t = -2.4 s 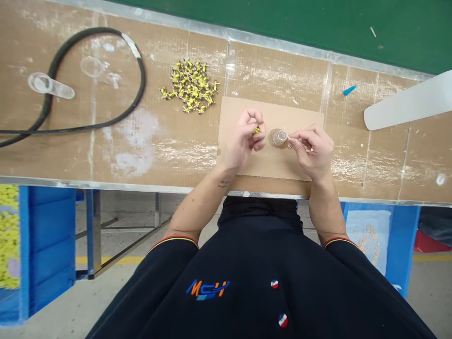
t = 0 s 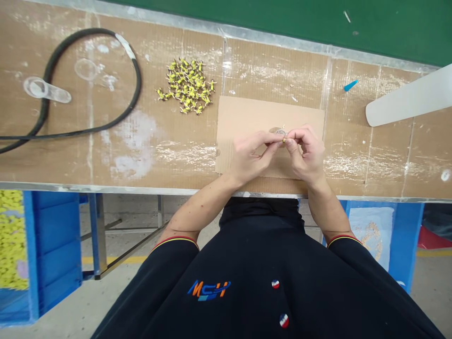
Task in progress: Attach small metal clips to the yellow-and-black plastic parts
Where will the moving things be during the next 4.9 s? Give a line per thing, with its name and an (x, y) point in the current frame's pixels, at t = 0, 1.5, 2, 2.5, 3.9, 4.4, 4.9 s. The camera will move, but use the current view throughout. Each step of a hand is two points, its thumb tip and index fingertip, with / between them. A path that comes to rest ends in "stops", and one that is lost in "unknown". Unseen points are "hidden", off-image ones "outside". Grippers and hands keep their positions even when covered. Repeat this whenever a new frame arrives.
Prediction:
yellow-and-black plastic part: (284, 139) (284, 147) (282, 151) (282, 152) (286, 147) hidden hidden
pile of yellow-and-black plastic parts: (188, 86) (188, 86) (188, 86) (188, 86) (188, 86) (188, 86) (198, 77)
left hand: (281, 144)/(286, 141) (286, 151)/(277, 129) (282, 155)/(284, 137) (284, 155)/(286, 138) (282, 150)/(284, 148) (192, 116)/(190, 97) (218, 92)/(200, 63)
right hand: (285, 139)/(283, 145) (286, 146)/(286, 153) (283, 150)/(286, 157) (280, 152)/(286, 156) (284, 156)/(288, 155) (294, 150)/(295, 151) (291, 151)/(292, 154)

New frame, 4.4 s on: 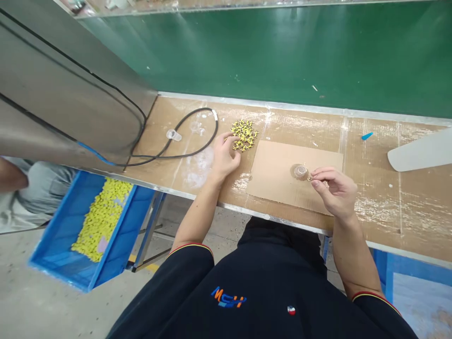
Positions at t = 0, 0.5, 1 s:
pile of yellow-and-black plastic parts: (244, 135) (249, 130) (252, 109)
left hand: (239, 152)/(240, 140) (258, 137)/(250, 120) (261, 115)/(261, 110)

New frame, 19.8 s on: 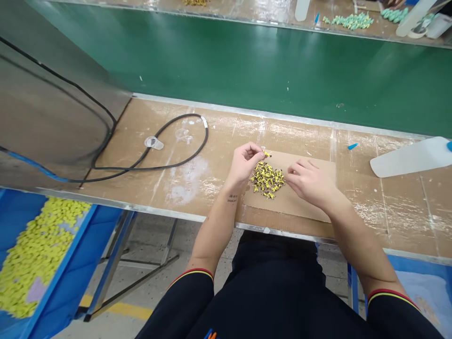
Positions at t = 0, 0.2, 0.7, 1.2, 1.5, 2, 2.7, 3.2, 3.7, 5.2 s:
yellow-and-black plastic part: (266, 153) (265, 152) (262, 152) (261, 152) (261, 152) (261, 153) (249, 147) hidden hidden (271, 157)
left hand: (266, 155)/(263, 156) (263, 153)/(260, 155) (261, 152)/(255, 153) (261, 153)/(253, 156) (260, 153)/(252, 154) (260, 154)/(252, 154) (250, 146)/(243, 148) unknown
right hand: (290, 177)/(290, 183) (284, 175)/(285, 180) (283, 176)/(284, 180) (283, 177)/(285, 179) (286, 173)/(289, 178) (286, 176)/(286, 178) (419, 206)/(417, 204) outside outside (322, 176)/(319, 179)

